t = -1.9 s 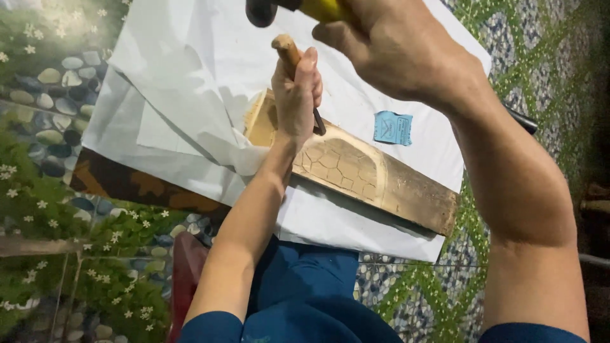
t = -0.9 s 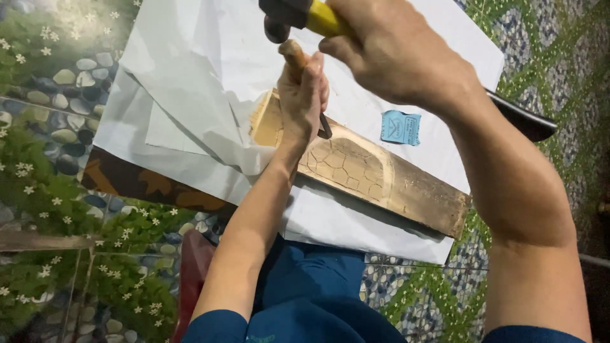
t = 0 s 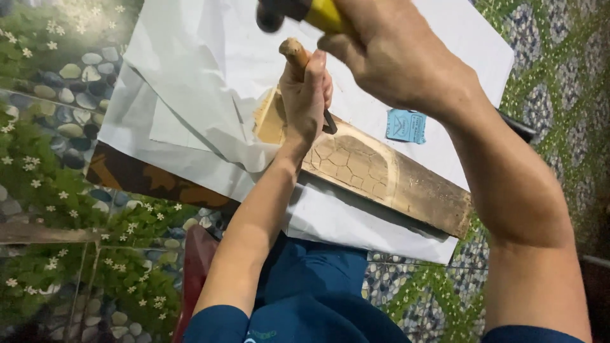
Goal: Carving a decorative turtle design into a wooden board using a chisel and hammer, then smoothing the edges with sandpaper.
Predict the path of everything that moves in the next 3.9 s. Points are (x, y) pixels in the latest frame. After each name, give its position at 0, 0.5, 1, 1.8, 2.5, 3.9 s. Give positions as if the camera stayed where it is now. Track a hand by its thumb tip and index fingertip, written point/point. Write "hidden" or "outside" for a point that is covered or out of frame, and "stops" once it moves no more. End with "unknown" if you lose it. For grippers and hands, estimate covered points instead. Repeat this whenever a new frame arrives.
claw hammer with yellow and black handle: (351, 27) (346, 28) (344, 29) (356, 45) (365, 54) (364, 59)
left hand: (320, 54)/(315, 77) (314, 53)/(308, 76) (310, 52)/(303, 74) (322, 61)/(313, 80) (327, 60)/(317, 85) (322, 57)/(316, 95)
right hand: (322, 41)/(314, 8) (321, 39)/(324, 24) (320, 42)/(318, 17) (336, 50)/(342, 33) (342, 61)/(352, 45) (345, 68)/(334, 30)

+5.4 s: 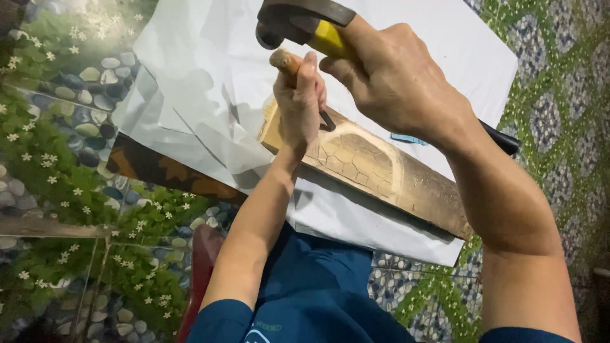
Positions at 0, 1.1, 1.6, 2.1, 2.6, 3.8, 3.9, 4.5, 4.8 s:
claw hammer with yellow and black handle: (353, 52) (345, 58) (341, 55) (340, 55) (335, 56) (334, 55) (330, 56) (323, 56) (321, 57)
left hand: (312, 57)/(308, 85) (318, 65)/(323, 74) (315, 61)/(318, 78) (312, 58)/(306, 78) (308, 57)/(305, 87) (304, 60)/(300, 84) (300, 59)/(295, 82) (298, 65)/(310, 80) (299, 65)/(311, 78)
right hand: (331, 62)/(329, 35) (324, 66)/(319, 47) (322, 62)/(331, 50) (319, 60)/(321, 45) (319, 64)/(315, 38) (314, 63)/(305, 36) (311, 64)/(309, 39) (303, 64)/(305, 45) (303, 67)/(300, 48)

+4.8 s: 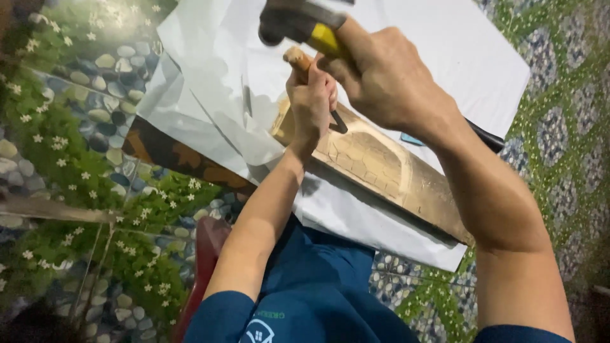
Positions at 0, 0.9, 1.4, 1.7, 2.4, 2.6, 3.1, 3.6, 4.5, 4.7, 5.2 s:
claw hammer with yellow and black handle: (346, 52) (349, 56) (347, 51) (344, 53) (343, 52) (342, 52) (338, 54) (342, 56) (338, 58) (410, 67) (415, 202)
wooden-handled chisel: (316, 91) (314, 91) (313, 91) (310, 91) (311, 91) (312, 91) (311, 91) (311, 91) (312, 92) (306, 81) (312, 121)
left hand: (320, 61)/(331, 74) (321, 58)/(316, 84) (323, 57)/(322, 83) (316, 54)/(315, 78) (316, 58)/(323, 69) (314, 56)/(328, 52) (315, 58)/(311, 82) (314, 57)/(311, 79) (312, 56)/(311, 77) (307, 40)/(308, 69) (338, 136)/(341, 115)
right hand: (329, 61)/(327, 43) (333, 58)/(333, 48) (332, 58)/(331, 40) (327, 58)/(322, 34) (323, 57)/(324, 44) (325, 58)/(314, 32) (324, 57)/(328, 49) (322, 61)/(323, 42) (321, 61)/(323, 52) (381, 76)/(385, 54) (414, 185)/(403, 175)

